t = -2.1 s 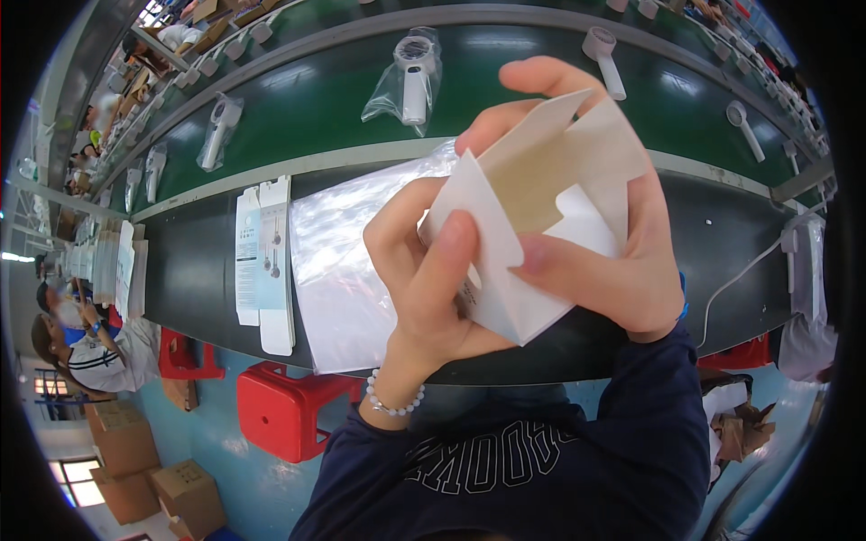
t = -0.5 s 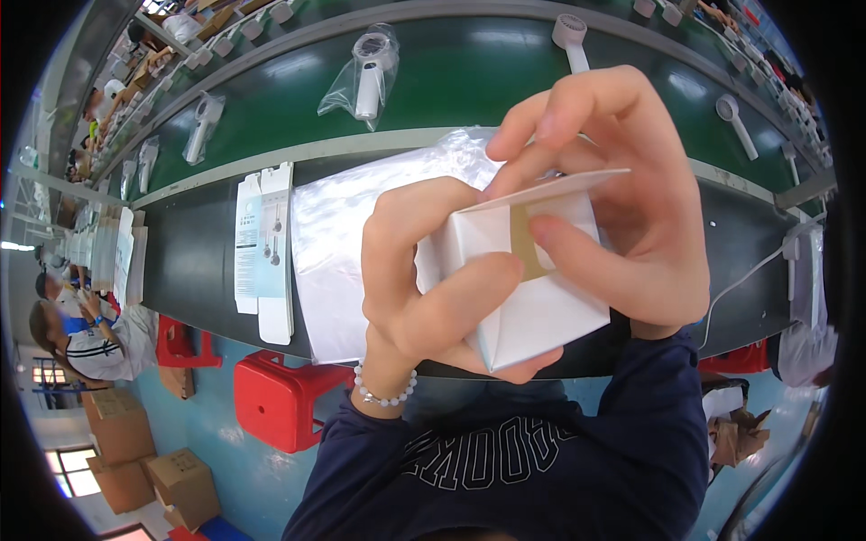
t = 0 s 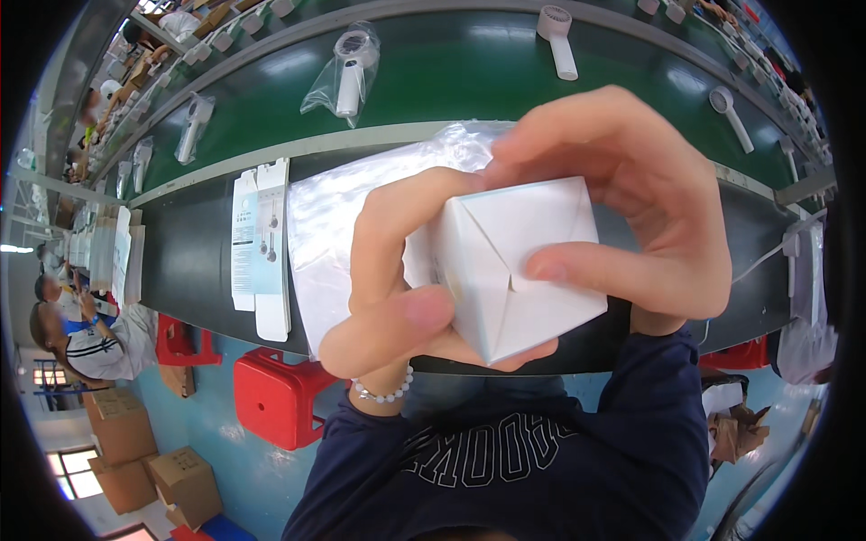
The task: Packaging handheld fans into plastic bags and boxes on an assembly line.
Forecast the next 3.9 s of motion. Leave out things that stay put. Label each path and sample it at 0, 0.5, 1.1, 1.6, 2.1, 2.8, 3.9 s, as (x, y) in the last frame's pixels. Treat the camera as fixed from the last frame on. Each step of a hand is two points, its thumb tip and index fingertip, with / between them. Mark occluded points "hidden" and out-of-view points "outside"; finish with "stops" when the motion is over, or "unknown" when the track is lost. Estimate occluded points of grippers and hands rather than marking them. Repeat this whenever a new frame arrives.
white and pale blue fan box: (520, 268) (583, 270) (468, 297) (250, 72) (299, 100) stops
white handheld fan: (558, 39) (558, 39) (558, 39) (558, 39) (488, 23) hidden (670, 254)
left hand: (551, 322)/(410, 273) (573, 308)/(447, 271) (528, 367)/(376, 184) (231, 135)/(224, 86) (315, 171)/(317, 127) (540, 325)/(546, 297) (551, 294)/(565, 285)
right hand: (552, 282)/(515, 181) (569, 243)/(546, 173) (729, 195)/(604, 62) (510, 15)/outside (507, 10)/outside (593, 55)/(557, 53) (726, 278)/(688, 220)

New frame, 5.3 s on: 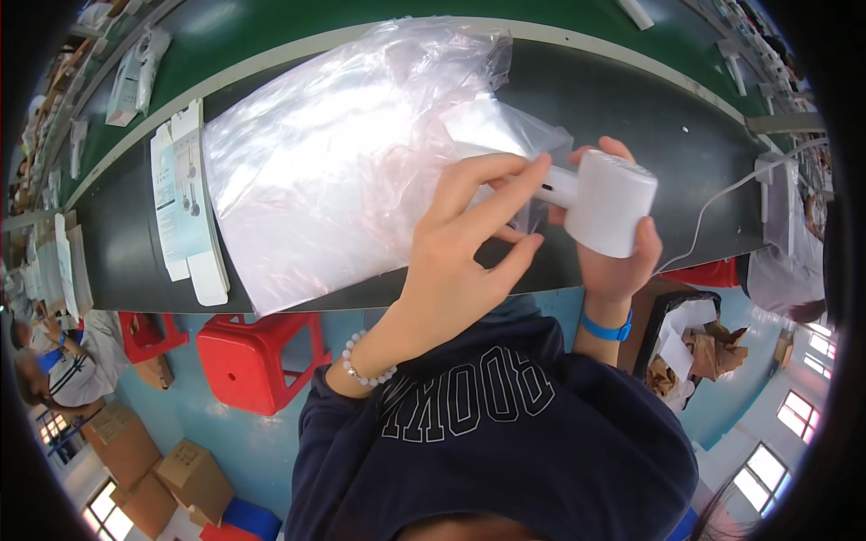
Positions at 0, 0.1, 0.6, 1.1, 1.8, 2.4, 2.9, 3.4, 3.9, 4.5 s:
white handheld fan: (582, 193) (572, 190) (576, 186) (545, 180) (549, 198) hidden outside outside stops
white handheld fan: (635, 12) (635, 12) (635, 12) (635, 12) (635, 12) (635, 12) (635, 12) outside outside (579, 19)
clear plastic bag: (507, 156) (505, 150) (524, 155) (516, 149) (541, 171) hidden outside outside stops
left hand: (526, 237)/(546, 163) (542, 248)/(569, 169) (556, 261)/(609, 218) (532, 231)/(563, 158) (552, 239)/(582, 147) (486, 262)/(493, 231) (471, 256)/(491, 230) (487, 252)/(497, 229) (478, 254)/(470, 242) (454, 249)/(463, 232)
right hand: (653, 223)/(595, 138) (631, 223)/(590, 136) (585, 250)/(600, 163) (547, 208)/(571, 140) (519, 229)/(602, 119) outside outside outside outside (643, 23)/(597, 17)

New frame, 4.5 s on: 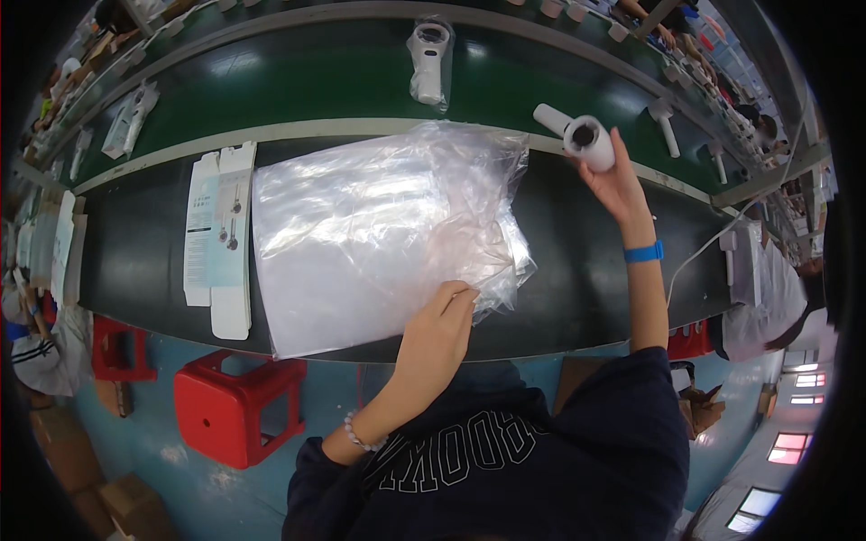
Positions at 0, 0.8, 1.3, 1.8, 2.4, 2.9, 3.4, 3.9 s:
white and pale blue fan box: (233, 239) (233, 239) (233, 239) (233, 239) (233, 239) (233, 239) (217, 214) (308, 229)
white handheld fan: (576, 135) (597, 322) (563, 306) (561, 290) (583, 286) (478, 75) (446, 71) (446, 71)
clear plastic bag: (484, 270) (519, 263) (523, 255) (539, 251) (547, 257) (458, 82) (438, 78) (438, 78)
left hand: (468, 311)/(478, 297) (516, 327)/(534, 295) (545, 335)/(567, 288) (549, 331)/(573, 273) (581, 327)/(613, 273) (252, 218)/(189, 200) (251, 216)/(184, 200) (345, 283)/(245, 199)
right hand: (619, 129)/(584, 127) (646, 335)/(634, 267) (573, 338)/(599, 274) (565, 311)/(592, 269) (560, 280)/(600, 213) (555, 46)/(560, 48) (556, 48)/(562, 48) (461, 211)/(416, 150)

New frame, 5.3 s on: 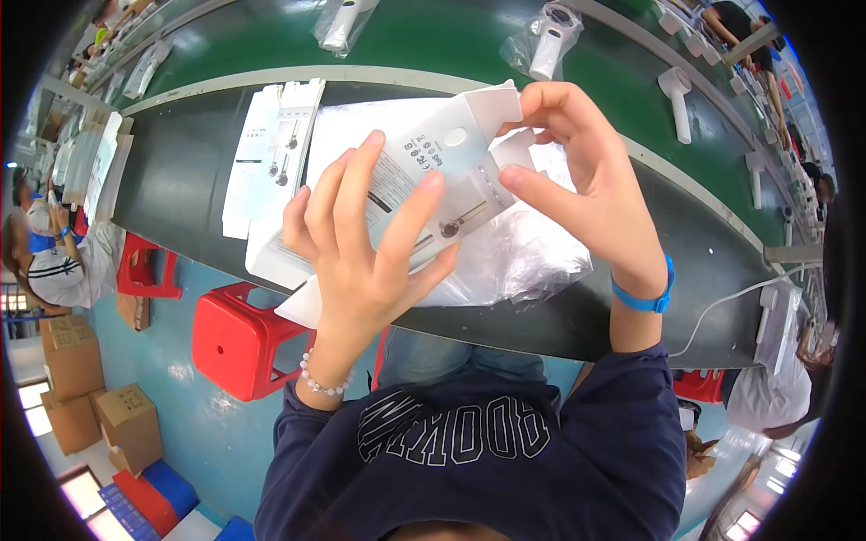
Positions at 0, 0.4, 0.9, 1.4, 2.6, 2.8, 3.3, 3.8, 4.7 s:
white and pale blue fan box: (419, 189) (439, 166) (425, 47) (581, 115) (694, 239) (694, 266) (678, 279) (647, 276) (644, 306)
left hand: (443, 235)/(439, 177) (443, 229)/(407, 144) (450, 163)/(422, 139) (577, 249)/(552, 181) (622, 302)/(649, 249) (622, 310)/(659, 274) (632, 335)/(644, 277) (621, 362)/(628, 260) (633, 343)/(682, 193)
right hand: (512, 177)/(514, 105) (548, 170)/(535, 63) (621, 236)/(588, 40) (598, 146)/(651, 68) (680, 247)/(732, 141) (716, 258)/(730, 169) (785, 253)/(712, 211) (674, 257)/(713, 183) (726, 324)/(696, 211)

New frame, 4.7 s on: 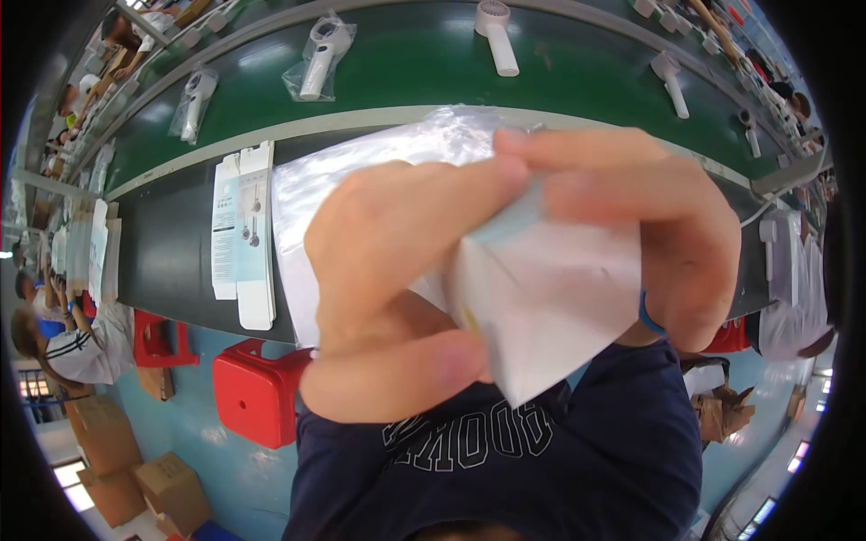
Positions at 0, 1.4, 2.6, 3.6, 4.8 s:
white and pale blue fan box: (541, 291) (185, 149) stops
white handheld fan: (497, 35) (497, 35) (643, 340) (631, 393) (440, 275)
clear plastic bag: hidden hidden (539, 239) (550, 284) (449, 247)
left hand: (504, 340)/(444, 157) (467, 359)/(481, 345) (508, 294)/(513, 291) (525, 338)/(557, 303) (412, 357)/(439, 272)
right hand: (636, 294)/(556, 160) outside (667, 277)/(639, 187) (650, 343)/(637, 265) (446, 299)/(503, 225)

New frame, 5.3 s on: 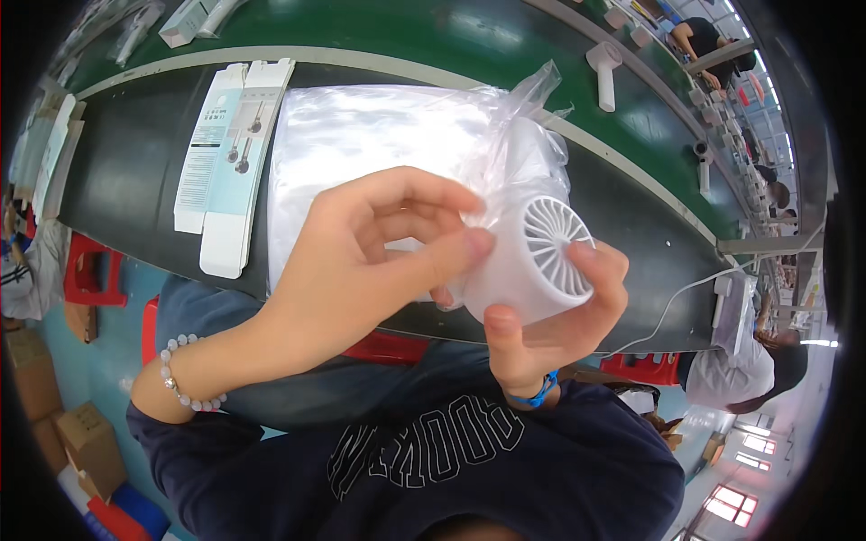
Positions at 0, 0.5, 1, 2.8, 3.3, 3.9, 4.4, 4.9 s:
white handheld fan: (530, 237) (485, 203) (529, 134) (440, 26) (440, 26) hidden hidden hidden
white handheld fan: (604, 74) (604, 74) (604, 74) (577, 60) (575, 101) (573, 126) (598, 179) (601, 262)
clear plastic bag: (511, 183) (483, 175) (523, 139) (465, 42) (465, 42) hidden hidden hidden
clear plastic bag: hidden hidden hidden (499, 239) (518, 240) (506, 238) (513, 240) (521, 231)
left hand: (468, 260)/(471, 195) (457, 283)/(484, 273) (478, 345)/(508, 343) (470, 290)/(472, 284) (494, 280)/(502, 271) (482, 278)/(496, 266) (495, 255)/(504, 247) (489, 258)/(513, 241)
right hand: (465, 308)/(567, 246) (413, 299)/(507, 198) (519, 165)/(595, 76) (610, 49)/(601, 37) (617, 117)/(581, 96) (612, 126)/(589, 105) (652, 203)/(608, 175) (687, 246)/(622, 239)

